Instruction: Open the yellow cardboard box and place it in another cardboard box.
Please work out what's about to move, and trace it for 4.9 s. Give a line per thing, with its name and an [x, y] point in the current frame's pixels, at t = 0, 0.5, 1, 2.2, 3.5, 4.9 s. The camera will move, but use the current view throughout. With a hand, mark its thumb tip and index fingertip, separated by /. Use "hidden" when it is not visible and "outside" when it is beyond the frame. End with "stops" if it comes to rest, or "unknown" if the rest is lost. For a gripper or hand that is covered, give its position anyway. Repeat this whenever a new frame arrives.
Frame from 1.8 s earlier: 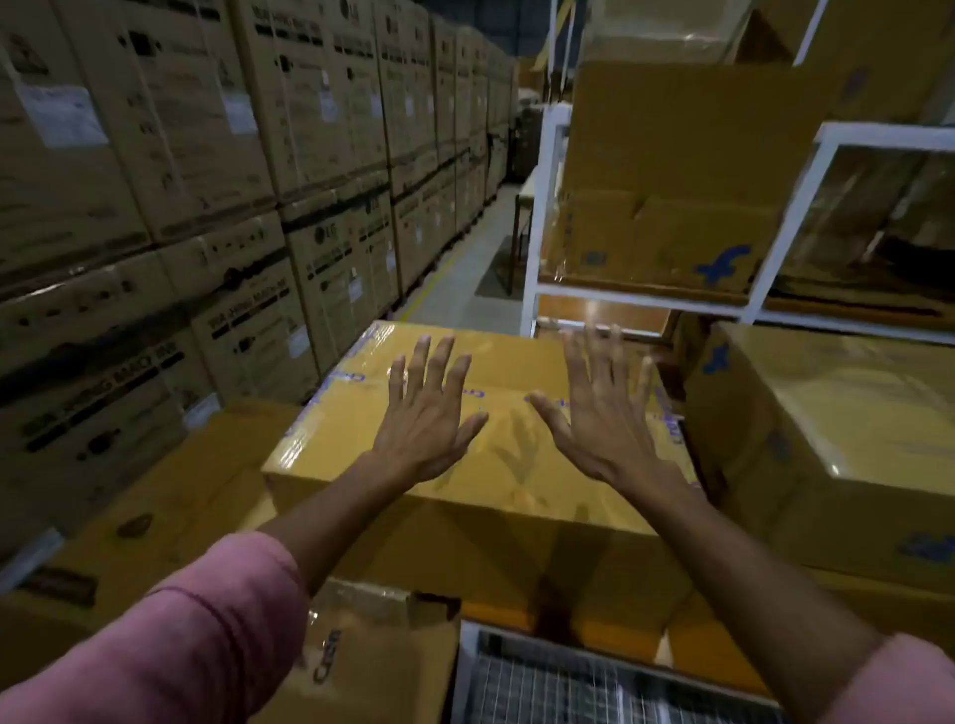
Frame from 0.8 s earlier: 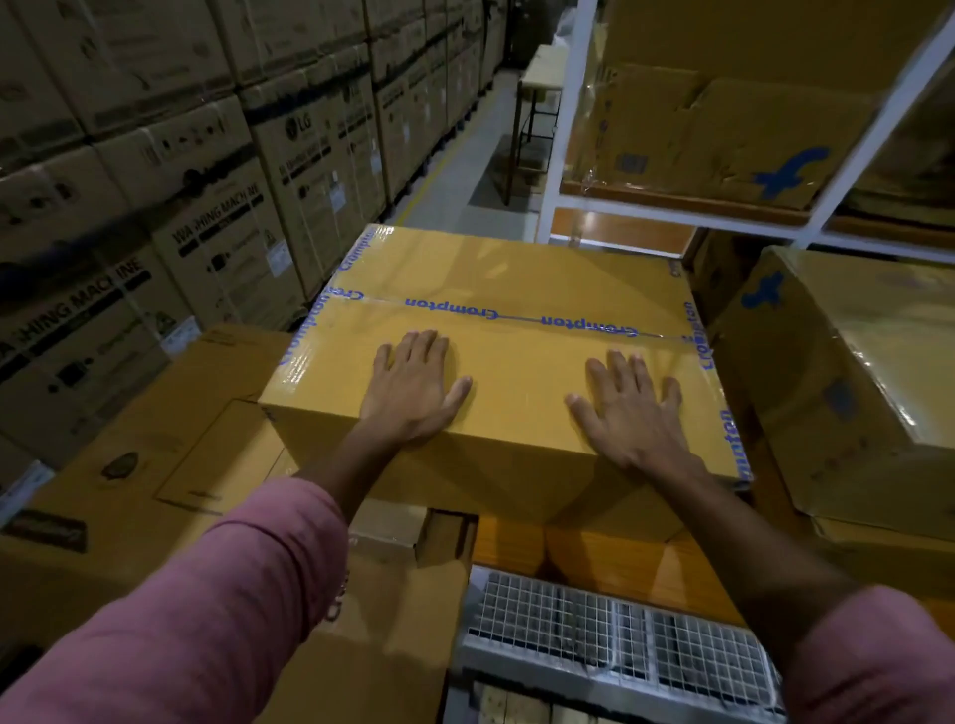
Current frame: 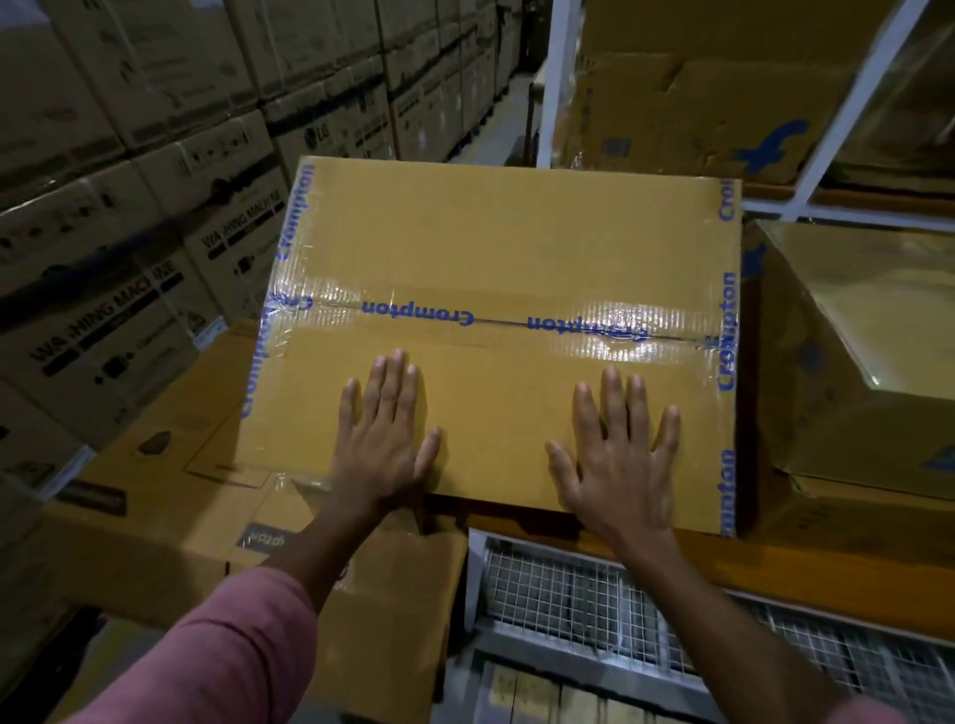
large yellow Crompton cardboard box: [495, 337] [516, 281] [523, 294] [502, 329] [457, 396] [457, 379]
left hand: [432, 427]/[403, 367] [457, 385]/[432, 336] [457, 398]/[433, 352] [447, 239]/[418, 262] [435, 416]/[417, 372] [347, 351]/[333, 330]
right hand: [560, 446]/[594, 387] [561, 400]/[596, 351] [562, 422]/[587, 374] [642, 270]/[655, 241] [559, 461]/[576, 432] [435, 369]/[445, 351]

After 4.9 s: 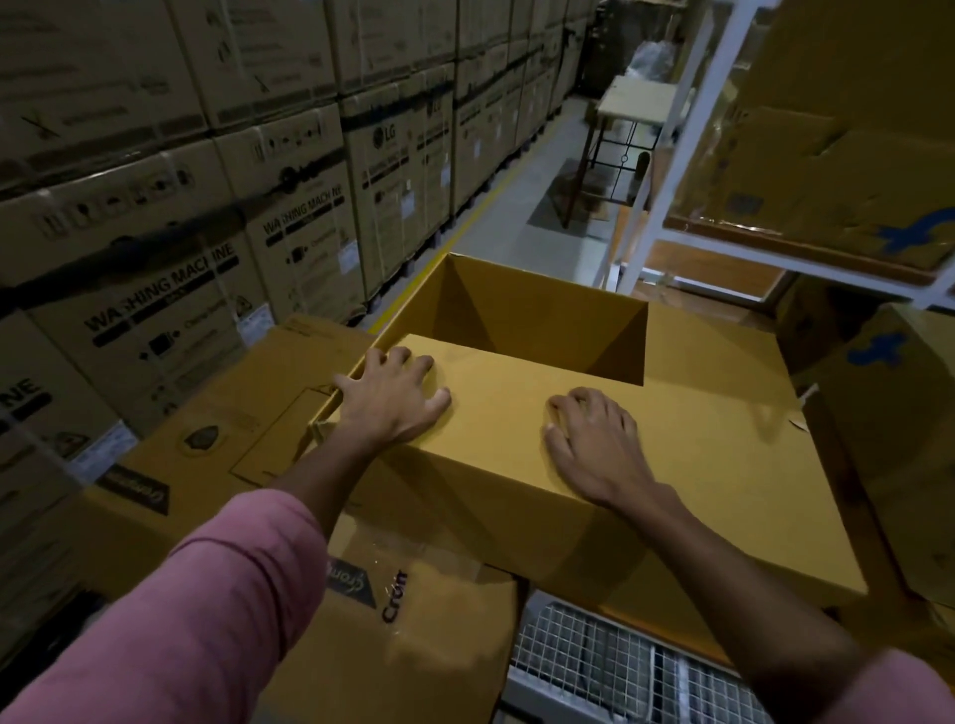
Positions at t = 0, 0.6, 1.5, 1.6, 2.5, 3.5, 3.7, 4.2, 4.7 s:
large yellow Crompton cardboard box: [575, 440] [563, 442] [536, 452] [537, 448] [523, 436] [485, 438] [487, 442] [535, 436] [535, 461]
left hand: [451, 389]/[430, 359] [504, 360]/[481, 319] [556, 528]/[542, 495] [551, 515]/[538, 493] [531, 500]/[507, 492] [568, 506]/[529, 484] [590, 530]/[544, 492] [663, 542]/[619, 516] [728, 544]/[667, 493]
right hand: [549, 424]/[553, 401] [607, 329]/[618, 346] [584, 544]/[585, 532] [583, 532]/[581, 515] [608, 526]/[626, 505] [712, 523]/[720, 498] [746, 532]/[740, 509] [821, 557]/[829, 513] [832, 534]/[864, 499]

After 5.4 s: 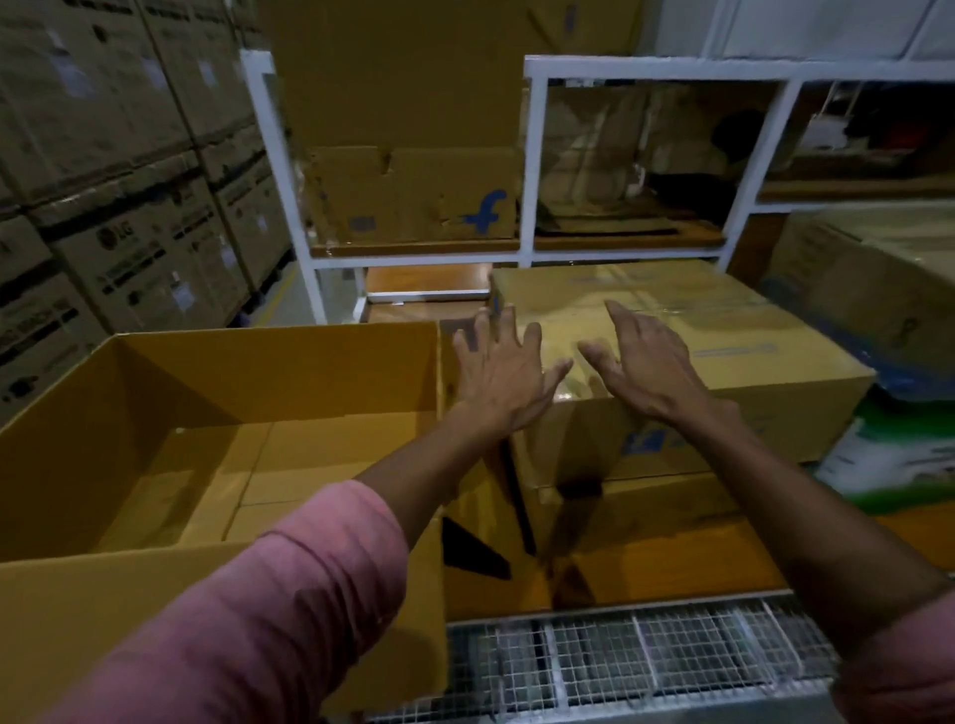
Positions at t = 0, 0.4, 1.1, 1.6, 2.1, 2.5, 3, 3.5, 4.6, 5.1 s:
brown Flipkart cardboard box: [671, 366] [628, 383] [618, 379] [622, 315] [628, 320] [628, 327] [644, 258] [645, 322] [612, 386] [611, 389]
left hand: [568, 358]/[534, 326] [611, 316]/[566, 306] [592, 301]/[544, 287] [586, 297]/[538, 230] [593, 280]/[555, 174] [600, 280]/[563, 157] [598, 296]/[580, 222] [640, 371]/[600, 349] [711, 413]/[675, 407] [714, 393]/[679, 394]
right hand: [586, 340]/[611, 304] [717, 315]/[729, 296] [717, 294]/[721, 281] [752, 308]/[800, 247] [782, 291]/[855, 195] [794, 266]/[886, 138] [832, 292]/[907, 221] [835, 360]/[832, 329] [715, 408]/[712, 364] [760, 376]/[798, 343]

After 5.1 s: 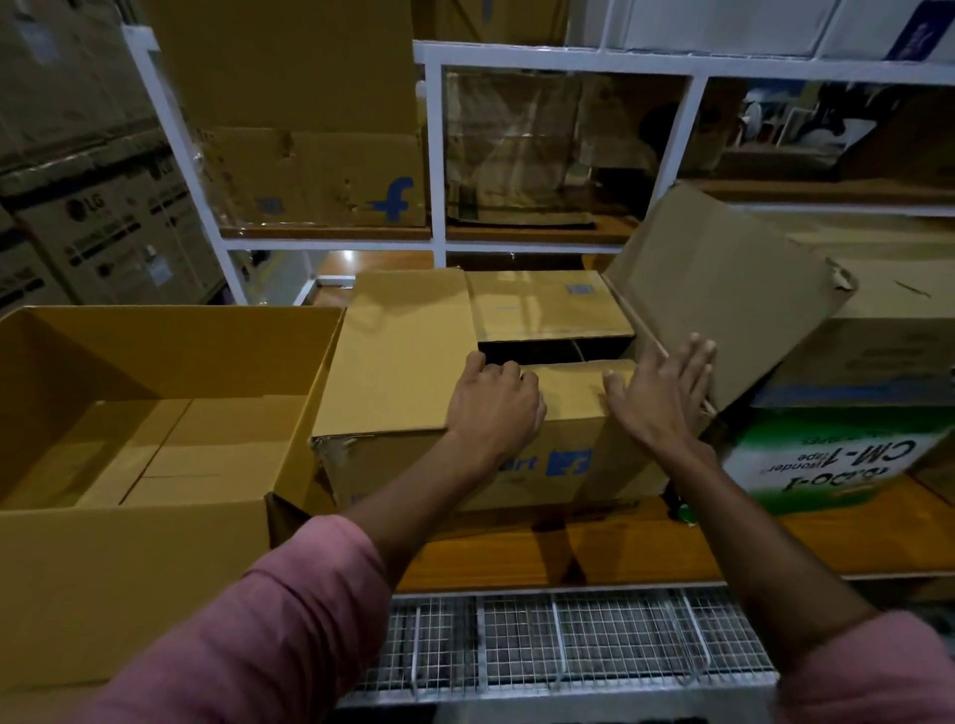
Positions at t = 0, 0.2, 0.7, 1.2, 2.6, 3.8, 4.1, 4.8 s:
brown Flipkart cardboard box: [515, 381] [510, 379] [505, 377] [497, 383] [486, 399] [490, 424] [495, 403] [485, 380]
left hand: [540, 388]/[519, 388] [546, 414]/[568, 389] [452, 368]/[431, 344] [418, 374]/[392, 372] [461, 447]/[450, 431] [458, 397]/[441, 389] [464, 353]/[450, 318] [459, 321]/[440, 276]
right hand: [611, 374]/[655, 343] [597, 378]/[612, 359] [517, 387]/[522, 394] [489, 371]/[505, 372] [510, 445]/[496, 408] [489, 402]/[494, 393] [486, 331]/[495, 281] [484, 311]/[487, 275]

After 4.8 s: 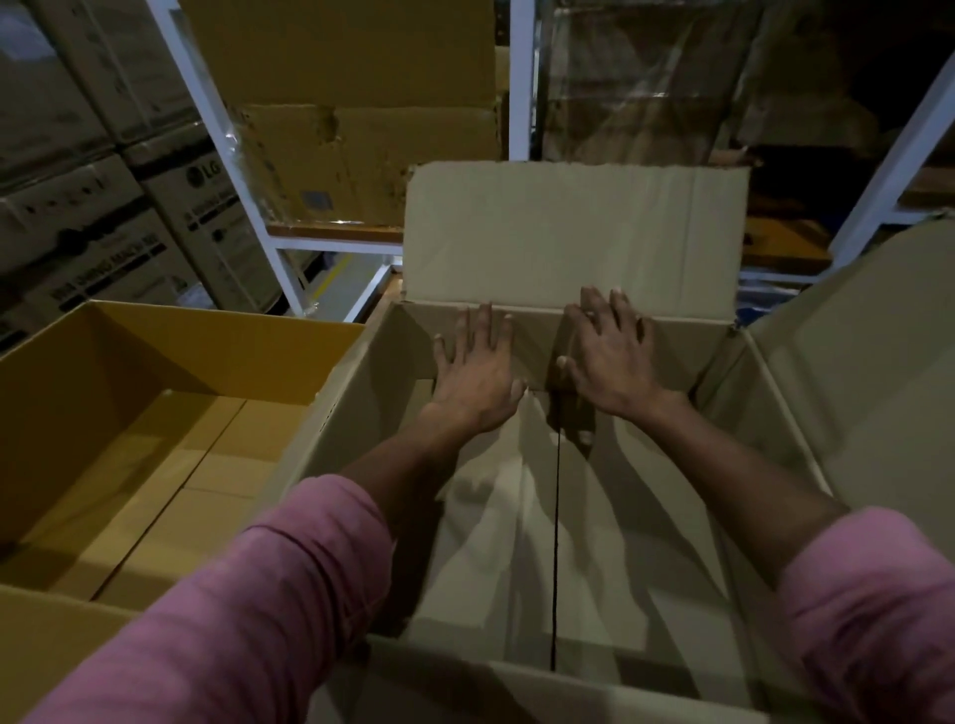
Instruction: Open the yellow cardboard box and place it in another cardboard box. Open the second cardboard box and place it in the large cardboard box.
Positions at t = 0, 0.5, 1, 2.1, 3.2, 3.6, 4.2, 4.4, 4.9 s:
brown Flipkart cardboard box: [552, 455] [546, 539] [536, 569] [563, 532] outside outside outside outside [77, 498]
left hand: [525, 376]/[505, 310] [492, 444]/[470, 391] [411, 674]/[375, 592] [413, 680]/[340, 603] outside outside outside outside outside
right hand: [563, 361]/[573, 309] [570, 449]/[576, 423] outside/[673, 663] outside/[805, 689] [3, 595]/[67, 523] [24, 516]/[92, 455] [57, 458]/[134, 420] [65, 422]/[116, 414] [155, 541]/[184, 553]

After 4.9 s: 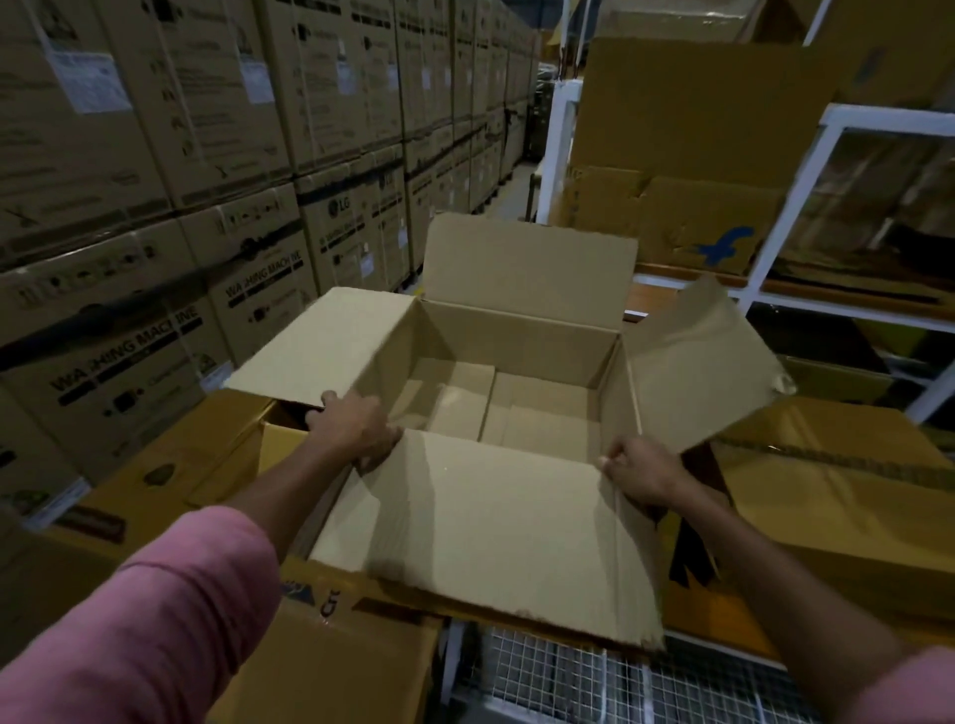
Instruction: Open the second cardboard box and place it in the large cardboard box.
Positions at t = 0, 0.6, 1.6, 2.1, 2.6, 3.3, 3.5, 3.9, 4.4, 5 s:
brown Flipkart cardboard box: [500, 425] [509, 406] [508, 413] [511, 441] [508, 429] [510, 423] [518, 413] [482, 396] stops
left hand: [401, 424]/[374, 428] [435, 385]/[410, 402] [490, 381]/[476, 379] [510, 383]/[491, 386] [522, 335]/[522, 290] [519, 340]/[517, 304] [531, 332]/[525, 299] [601, 341]/[590, 305] [779, 379]/[781, 331] [849, 464]/[799, 433]
right hand: [601, 454]/[610, 468] [601, 428]/[611, 440] [567, 417]/[567, 422] [546, 444]/[522, 413] [552, 330]/[550, 288] [553, 320]/[552, 304] [554, 323]/[553, 311] [603, 342]/[604, 313] [786, 362]/[786, 342] [885, 463]/[887, 438]

